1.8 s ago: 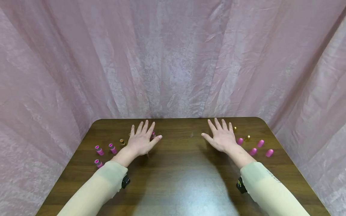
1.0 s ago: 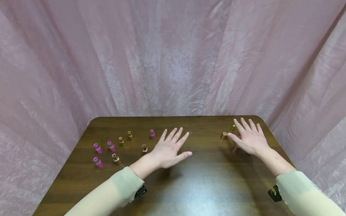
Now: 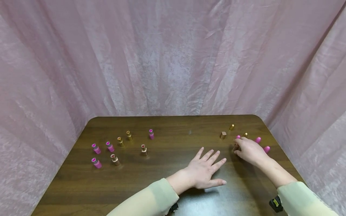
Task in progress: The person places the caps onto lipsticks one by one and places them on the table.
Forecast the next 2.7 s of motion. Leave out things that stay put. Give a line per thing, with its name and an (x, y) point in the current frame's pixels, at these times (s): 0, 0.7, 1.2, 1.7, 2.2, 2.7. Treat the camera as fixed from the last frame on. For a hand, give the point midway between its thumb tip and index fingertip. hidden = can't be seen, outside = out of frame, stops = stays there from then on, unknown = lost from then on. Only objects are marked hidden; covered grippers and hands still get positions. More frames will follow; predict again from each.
square rose-gold lipstick cap: (235, 146) (235, 146) (230, 147) (223, 150) (220, 150) (216, 152)
left hand: (224, 170) (223, 170) (215, 167) (186, 161) (147, 143) (143, 152)
right hand: (232, 147) (235, 149) (227, 148) (220, 150) (216, 151) (212, 152)

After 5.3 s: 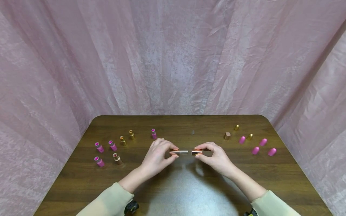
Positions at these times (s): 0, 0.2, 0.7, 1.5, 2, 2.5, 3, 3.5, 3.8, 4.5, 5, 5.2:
square rose-gold lipstick cap: (197, 152) (195, 153) (194, 154) (190, 154) (190, 153) (188, 144) (194, 134) (197, 128) stops
square rose-gold lipstick base: (178, 152) (180, 153) (180, 154) (181, 154) (182, 153) (183, 147) (192, 138) (196, 132) stops
left hand: (176, 153) (178, 154) (179, 155) (182, 155) (182, 153) (183, 148) (192, 138) (195, 132) (196, 132) (194, 129) unknown
right hand: (193, 152) (192, 153) (190, 154) (188, 154) (187, 153) (196, 151) (206, 154) (209, 156) (210, 157) (214, 152) (218, 147) (219, 142)

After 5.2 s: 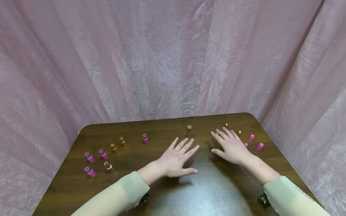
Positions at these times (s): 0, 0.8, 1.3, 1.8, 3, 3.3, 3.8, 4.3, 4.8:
square rose-gold lipstick cap: (217, 134) (217, 134) (215, 134) (215, 134) (205, 147) (201, 153) (192, 157) (180, 158) (179, 161)
right hand: (210, 141) (213, 134) (215, 136) (214, 136) (202, 148) (198, 153) (190, 158) (178, 160) (177, 162)

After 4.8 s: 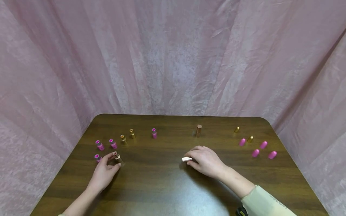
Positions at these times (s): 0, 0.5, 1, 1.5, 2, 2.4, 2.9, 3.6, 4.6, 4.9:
square rose-gold lipstick cap: (187, 160) (189, 160) (196, 156) (202, 154) (202, 154) (200, 154) (199, 154) (195, 155) (189, 156) (190, 157)
square rose-gold lipstick base: (117, 157) (117, 157) (131, 155) (153, 154) (169, 154) (173, 154) (176, 153) (179, 155) stops
left hand: (116, 158) (118, 159) (131, 158) (150, 155) (166, 155) (170, 155) (173, 154) (177, 155) (180, 157) (180, 158)
right hand: (185, 160) (187, 160) (193, 156) (199, 155) (198, 155) (197, 155) (196, 155) (192, 156) (187, 158) (186, 158)

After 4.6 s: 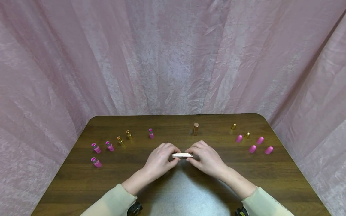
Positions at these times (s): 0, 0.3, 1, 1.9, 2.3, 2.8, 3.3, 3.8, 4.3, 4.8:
square rose-gold lipstick cap: (187, 155) (187, 156) (183, 151) (187, 126) stops
square rose-gold lipstick base: (177, 155) (177, 156) (176, 153) (186, 132) stops
left hand: (178, 156) (178, 157) (178, 154) (185, 131) (185, 130) (184, 128) (185, 136) (200, 157) (223, 169) (234, 174)
right hand: (185, 157) (184, 157) (192, 151) (206, 152) (206, 153) (208, 153) (217, 149) (235, 144) (248, 146) (249, 149)

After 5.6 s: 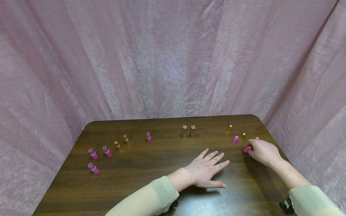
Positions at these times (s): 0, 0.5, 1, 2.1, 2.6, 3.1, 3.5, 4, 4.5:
pink lipstick cap: (248, 149) (236, 149) (220, 153) (207, 159) (207, 158) (205, 155) (197, 152) (190, 153) (186, 154)
pink lipstick base: (149, 137) (149, 137) (149, 137) (149, 136) (152, 138) (160, 144) (168, 150) (174, 153) (176, 154)
left hand: (225, 173) (209, 167) (182, 157) (148, 138) (151, 139) (160, 145) (166, 152) (172, 154) (176, 155)
right hand: (246, 150) (233, 149) (217, 153) (204, 159) (204, 159) (202, 156) (194, 153) (187, 154) (184, 155)

